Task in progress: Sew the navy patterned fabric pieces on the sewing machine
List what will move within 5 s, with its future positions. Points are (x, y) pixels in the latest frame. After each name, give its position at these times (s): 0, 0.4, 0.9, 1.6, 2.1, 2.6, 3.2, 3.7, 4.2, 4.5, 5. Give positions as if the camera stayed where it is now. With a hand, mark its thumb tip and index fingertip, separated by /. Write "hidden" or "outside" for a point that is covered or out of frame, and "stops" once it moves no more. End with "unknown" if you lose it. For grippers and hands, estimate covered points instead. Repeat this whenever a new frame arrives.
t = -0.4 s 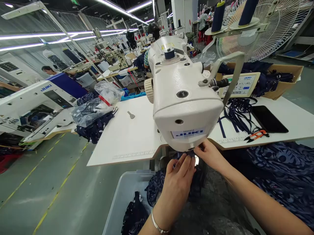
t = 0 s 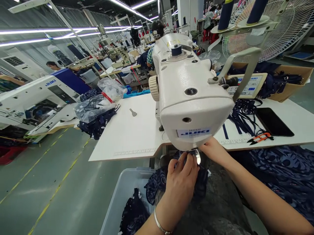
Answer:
navy patterned garment with thin straps: (189, 174) (188, 173) (189, 173) (189, 177) (189, 177) (190, 174) (189, 174) (194, 180) (189, 175) (197, 173) (200, 175)
left hand: (194, 167)/(196, 156) (192, 165)/(195, 154) (193, 164)/(195, 154) (193, 167)/(194, 156) (196, 167)/(196, 155) (196, 166)/(195, 153) (194, 167)/(193, 155) (196, 170)/(198, 155) (185, 169)/(184, 167) (190, 171)/(197, 161) (192, 168)/(198, 159)
right hand: (193, 142)/(192, 141) (191, 139)/(189, 139) (191, 138)/(187, 137) (191, 140)/(184, 133) (191, 140)/(186, 134) (191, 138)/(186, 134) (201, 154)/(202, 160) (202, 169)/(201, 171) (197, 160)/(192, 157) (199, 154)/(195, 152) (212, 163)/(210, 164)

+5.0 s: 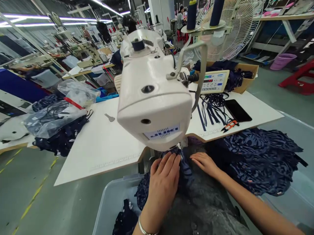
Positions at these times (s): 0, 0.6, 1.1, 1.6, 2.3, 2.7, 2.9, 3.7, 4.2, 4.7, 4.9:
navy patterned garment with thin straps: (183, 172) (181, 170) (182, 169) (184, 166) (188, 161) (181, 165) (169, 169) (159, 170) (161, 168) (161, 173) (162, 173)
left hand: (175, 167)/(180, 157) (178, 165)/(179, 154) (179, 164)/(179, 153) (179, 164)/(179, 153) (195, 178)/(180, 154) (170, 176)/(171, 159) (151, 181)/(157, 162) (137, 174)/(146, 154) (140, 171)/(149, 151) (163, 170)/(171, 158) (166, 171)/(173, 158)
right hand: (195, 157)/(193, 158) (179, 148)/(181, 146) (179, 146)/(181, 144) (187, 147)/(189, 151) (210, 146)/(206, 143) (201, 149)/(198, 151) (191, 148)/(188, 146) (185, 155)/(183, 153) (189, 154)/(185, 149) (179, 149)/(178, 145) (183, 150)/(180, 145)

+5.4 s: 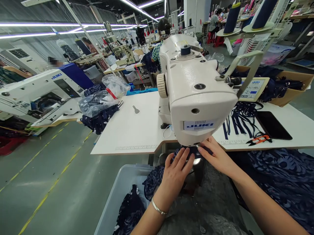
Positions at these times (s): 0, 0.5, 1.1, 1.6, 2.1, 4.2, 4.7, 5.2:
navy patterned garment with thin straps: (177, 168) (175, 167) (174, 168) (173, 167) (172, 169) (216, 177) (208, 174) (189, 178)
left hand: (184, 164)/(193, 156) (184, 162)/(193, 154) (183, 164)/(194, 154) (185, 165)/(193, 154) (182, 165)/(191, 154) (138, 176)/(135, 184) (123, 156)/(119, 161) (189, 165)/(192, 170)
right hand: (199, 148)/(194, 143) (198, 145)/(197, 151) (197, 144)/(199, 153) stops

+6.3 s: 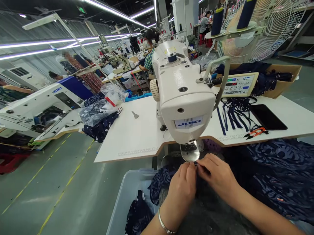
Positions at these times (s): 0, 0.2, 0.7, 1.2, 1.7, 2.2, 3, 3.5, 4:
navy patterned garment with thin straps: (189, 176) (191, 176) (193, 176) (196, 177) (188, 181) (189, 177) (191, 177) (191, 176) (188, 177)
left hand: (193, 173)/(197, 167) (193, 174)/(197, 167) (195, 170)/(197, 164) (200, 171)/(201, 164) (196, 174)/(197, 176) (200, 174)/(199, 173) (200, 177)/(203, 179) (201, 177)/(201, 182) (201, 178)/(202, 174)
right hand: (201, 162)/(199, 169) (200, 164)/(198, 168) (203, 165)/(195, 158) (210, 160)/(204, 157) (205, 176)/(202, 178) (202, 169)/(200, 174) (203, 170)/(201, 171) (203, 166)/(200, 171) (207, 175)/(207, 177)

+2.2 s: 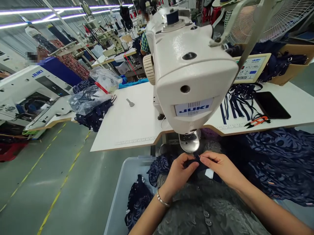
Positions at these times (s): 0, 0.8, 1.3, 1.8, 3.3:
navy patterned garment with thin straps: (186, 166) (188, 166) (188, 166) (186, 167) (175, 153)
left hand: (198, 163)/(196, 163) (198, 167)/(200, 168) (199, 166)/(198, 171) (199, 168)/(200, 164) (193, 155)/(195, 145)
right hand: (199, 159)/(197, 163) (200, 160)/(198, 161) (201, 156)/(197, 160) (205, 165)/(204, 167) (194, 130)/(193, 130)

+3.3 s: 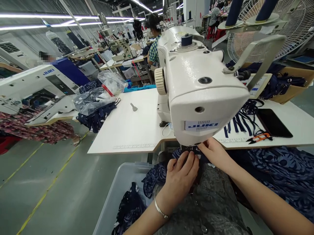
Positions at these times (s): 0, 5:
navy patterned garment with thin straps: (177, 164) (139, 196)
left hand: (195, 168)/(197, 158) (178, 173)/(181, 171)
right hand: (197, 142)/(195, 141) (283, 158)/(284, 157)

